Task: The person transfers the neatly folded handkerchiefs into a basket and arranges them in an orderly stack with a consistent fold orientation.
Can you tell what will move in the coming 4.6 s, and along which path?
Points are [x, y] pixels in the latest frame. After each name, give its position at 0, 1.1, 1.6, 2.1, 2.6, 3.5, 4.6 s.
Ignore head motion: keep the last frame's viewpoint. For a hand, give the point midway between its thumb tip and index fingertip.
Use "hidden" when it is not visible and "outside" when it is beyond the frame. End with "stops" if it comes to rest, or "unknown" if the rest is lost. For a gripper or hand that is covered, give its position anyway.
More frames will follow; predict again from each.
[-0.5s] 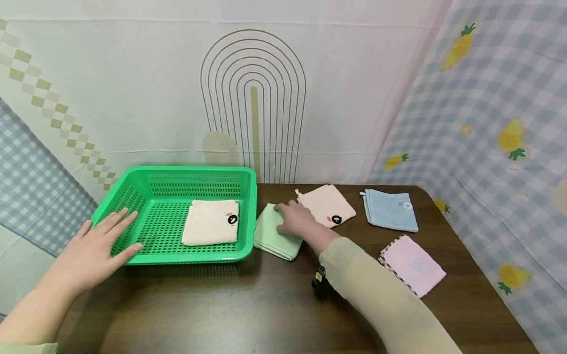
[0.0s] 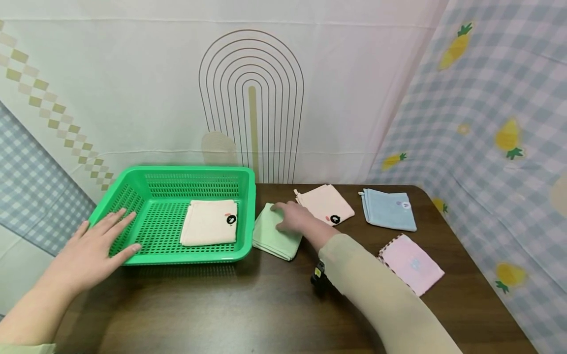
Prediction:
light green folded handkerchief: [278, 232] [279, 233] [279, 234] [280, 232] [281, 230] [283, 227] [291, 217]
right hand: [276, 218] [277, 222] [280, 222] [283, 219] [286, 218] [291, 215] [301, 207]

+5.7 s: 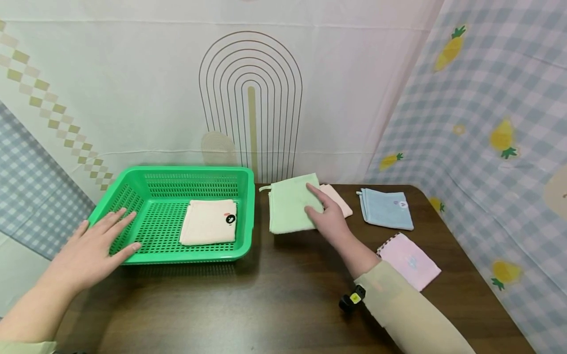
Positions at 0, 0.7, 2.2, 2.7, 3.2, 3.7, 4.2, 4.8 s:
light green folded handkerchief: [295, 205] [293, 196] [261, 199] [249, 201] [240, 204] [228, 207] [221, 209] [213, 210]
right hand: [308, 194] [308, 188] [277, 190] [266, 192] [254, 195] [242, 199] [233, 199] [224, 200]

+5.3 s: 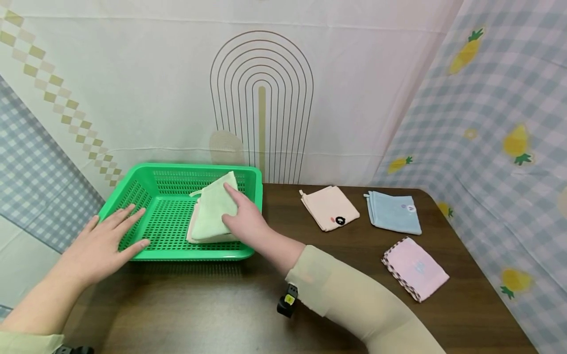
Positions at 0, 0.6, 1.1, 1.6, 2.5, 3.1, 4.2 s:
right hand: [227, 197] [222, 197] [219, 197] [216, 196] [221, 204] [221, 203] [210, 200]

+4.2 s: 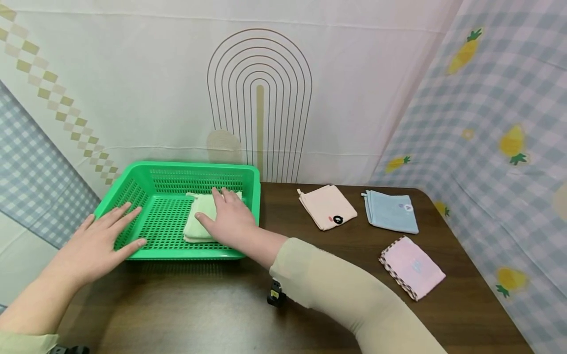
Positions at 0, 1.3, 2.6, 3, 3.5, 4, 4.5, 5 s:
right hand: [208, 199] [239, 213] [283, 230] [292, 235] [308, 239] [325, 244] [342, 245] unknown

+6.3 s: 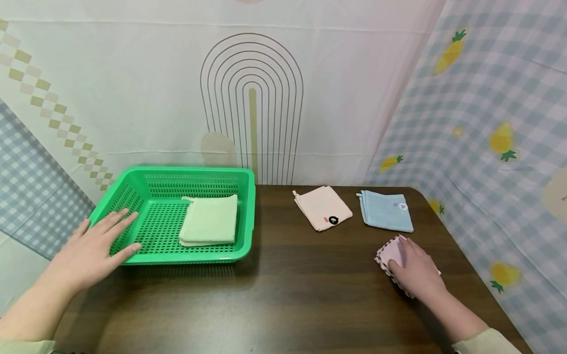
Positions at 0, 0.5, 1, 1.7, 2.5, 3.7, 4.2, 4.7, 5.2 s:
pink handkerchief with checkered trim: [407, 265] [406, 266] [406, 266] [405, 265] [405, 267] [405, 268] [403, 266] [398, 261] [392, 256]

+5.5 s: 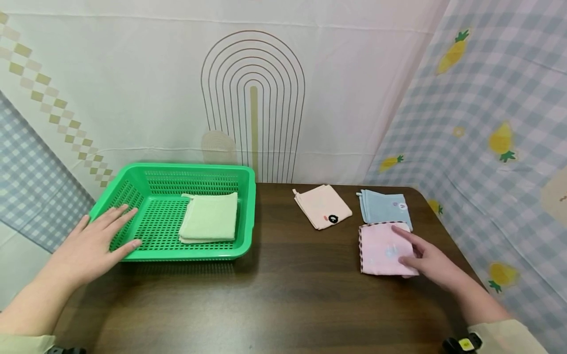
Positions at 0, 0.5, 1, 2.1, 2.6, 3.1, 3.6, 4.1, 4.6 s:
pink handkerchief with checkered trim: [387, 249] [375, 243] [367, 239] [344, 226] [329, 220] [315, 216] [306, 210] [297, 206] [286, 205]
right hand: [396, 240] [385, 236] [377, 232] [353, 220] [340, 214] [328, 210] [320, 205] [311, 202] [301, 200]

